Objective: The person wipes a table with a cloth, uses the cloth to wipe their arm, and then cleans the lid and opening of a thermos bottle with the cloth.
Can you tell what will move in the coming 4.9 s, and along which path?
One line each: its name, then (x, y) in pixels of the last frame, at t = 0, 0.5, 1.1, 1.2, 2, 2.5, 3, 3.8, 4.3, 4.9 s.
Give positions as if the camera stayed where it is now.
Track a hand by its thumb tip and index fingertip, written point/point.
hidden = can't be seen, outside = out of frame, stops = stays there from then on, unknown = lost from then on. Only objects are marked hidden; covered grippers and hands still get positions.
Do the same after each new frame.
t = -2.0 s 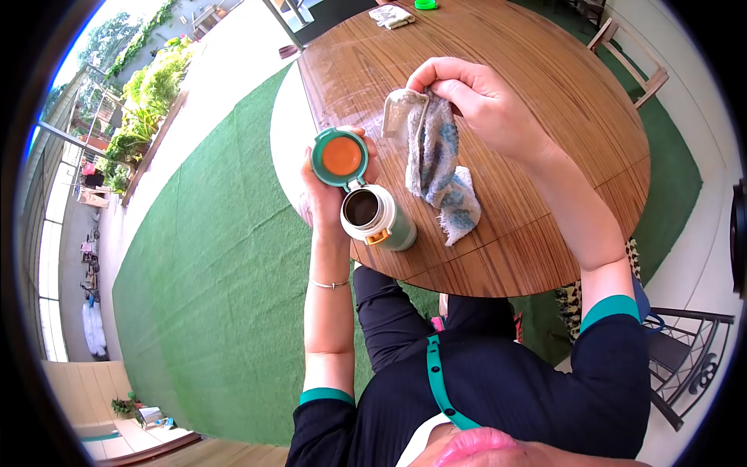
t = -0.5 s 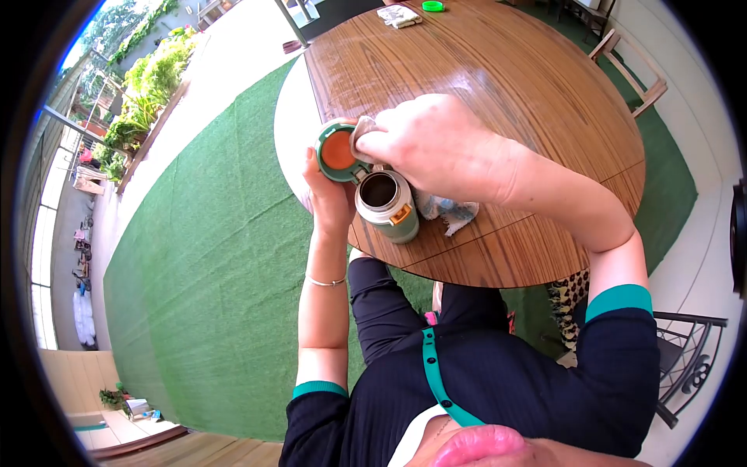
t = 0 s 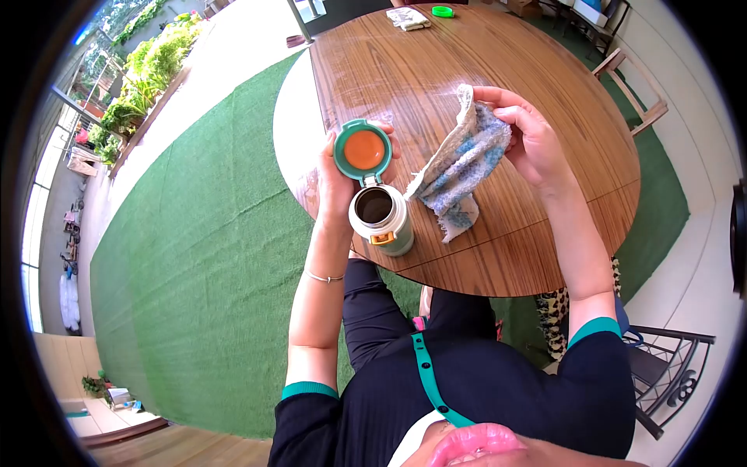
green thermos bottle with flip lid: (379, 215) (382, 215) (398, 199) (400, 200) (408, 191) (403, 195) (421, 216) (424, 204) (426, 197) (435, 209)
white and blue cloth: (459, 163) (444, 180) (476, 191) (485, 213) (450, 270) (436, 264) (418, 265) (405, 282) (417, 266) (410, 273)
left hand: (329, 129)/(389, 131) (322, 124)/(391, 129) (296, 150)/(356, 125) (297, 157)/(350, 129) (310, 200)/(337, 159) (332, 225)/(331, 171) (384, 281)/(356, 204) unknown
right hand: (500, 111)/(467, 92) (463, 138)/(425, 128) (514, 154)/(477, 141) (527, 178)/(484, 162) (458, 242)/(423, 229) (443, 237)/(413, 220) (442, 262)/(408, 236) (421, 267)/(391, 245) (439, 236)/(410, 207) (424, 256)/(399, 231)

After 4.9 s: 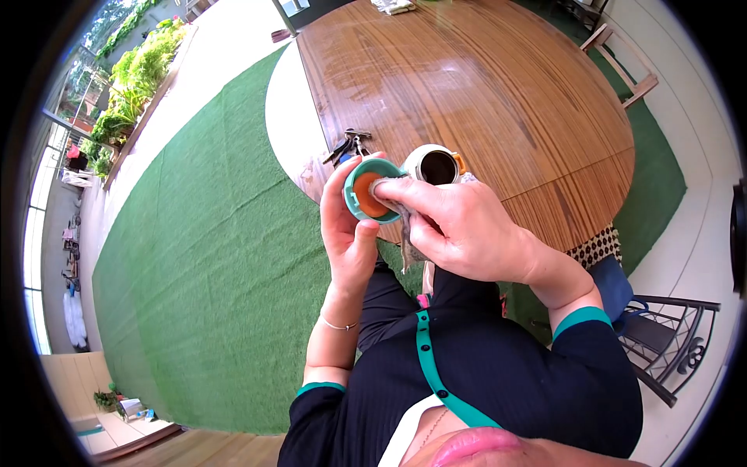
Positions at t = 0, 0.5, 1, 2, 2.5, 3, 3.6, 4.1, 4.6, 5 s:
green thermos bottle with flip lid: (431, 167) (421, 168) (415, 163) (423, 152) (424, 151) (420, 155) (426, 156) (422, 158) (428, 151) (425, 141)
white and blue cloth: (411, 233) (482, 190) (481, 181) (472, 148) (456, 127) (502, 142) (481, 157) (495, 147) (463, 181) (487, 151)
left hand: (372, 224)/(351, 158) (347, 208)/(344, 149) (314, 155)/(341, 117) (344, 92)/(383, 79) (343, 90)/(382, 77) (380, 86)/(399, 76) (417, 104)/(410, 86) (384, 99)/(390, 88) (439, 175)/(427, 131) (444, 168)/(426, 129)
right hand: (424, 215)/(396, 192) (530, 163)/(513, 136) (478, 188)/(479, 174) (383, 103)/(381, 98) (421, 64)/(422, 60) (530, 83)/(529, 65) (481, 123)/(482, 112) (436, 164)/(435, 152) (457, 156)/(458, 148) (431, 161)/(428, 154)

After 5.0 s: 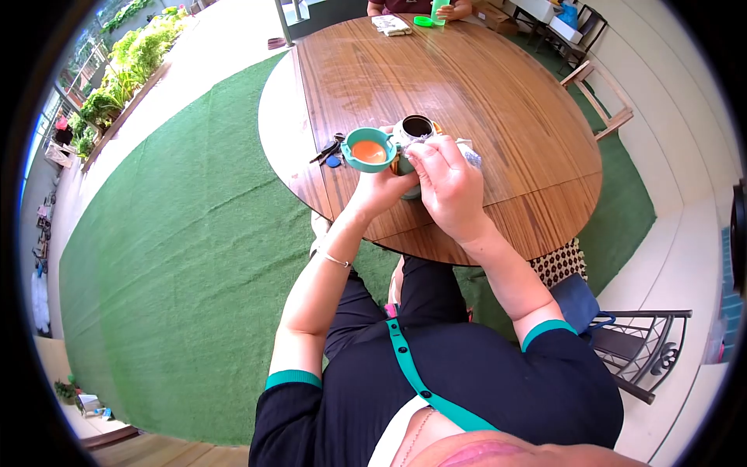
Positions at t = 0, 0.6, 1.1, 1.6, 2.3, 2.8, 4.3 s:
white and blue cloth: (467, 154) (449, 171) (444, 182) (440, 176) (463, 154) (439, 185) (446, 193)
left hand: (426, 172)/(413, 136) (431, 175)/(418, 138) (432, 176)/(417, 139) (431, 163)/(415, 140) (421, 161)/(402, 145) (429, 163)/(400, 144) (429, 161)/(402, 139)
right hand: (417, 160)/(415, 153) (455, 141)/(460, 136) (443, 143)/(445, 137) (433, 153)/(436, 145) (420, 159)/(419, 148) (442, 154)/(435, 140) (437, 155)/(429, 143)

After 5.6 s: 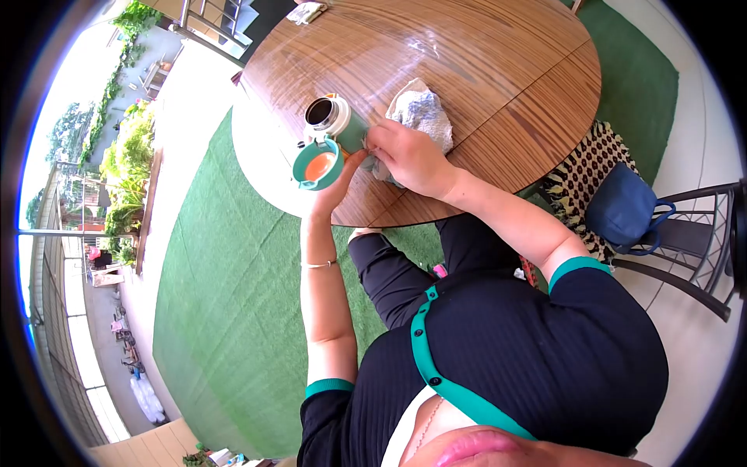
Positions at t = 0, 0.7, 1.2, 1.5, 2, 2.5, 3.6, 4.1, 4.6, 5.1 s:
green thermos bottle with flip lid: (336, 125) (335, 123) (336, 132) (335, 134) (341, 131) (343, 127) (329, 135) stops
left hand: (362, 152)/(353, 151) (350, 154)/(344, 155) (358, 158)/(346, 143) (360, 156)/(339, 130) (365, 146)/(359, 132) (368, 148)/(341, 125) (352, 147)/(314, 133) (348, 149)/(314, 135) (348, 151)/(305, 136) (350, 151)/(313, 134)
right hand: (372, 153)/(370, 146) (362, 145)/(364, 139) (372, 142)/(375, 136) (381, 145)/(382, 140) (365, 122)/(365, 120) (362, 130)/(354, 126) (361, 130)/(349, 115) (360, 134)/(350, 119) (339, 126)/(333, 118) (334, 126)/(326, 118)

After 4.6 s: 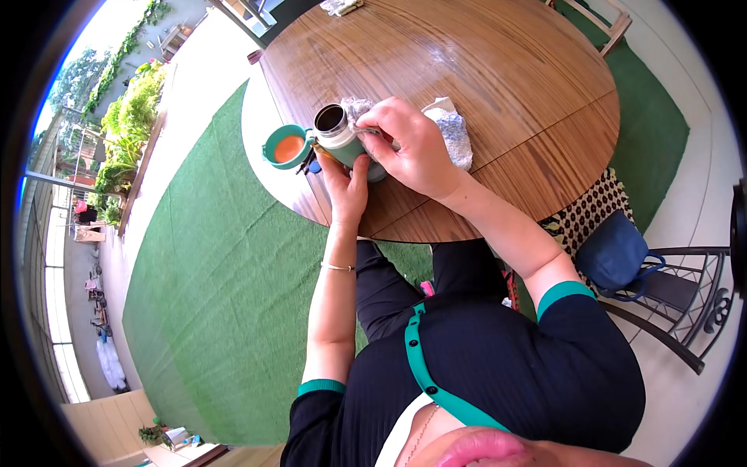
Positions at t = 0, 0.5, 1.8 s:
white and blue cloth: (448, 133) (447, 131) (422, 139)
left hand: (365, 156)/(323, 132) (367, 157)/(332, 132) (373, 153)/(339, 131)
right hand: (368, 132)/(365, 123) (363, 130)/(358, 121) (334, 147)/(325, 138)

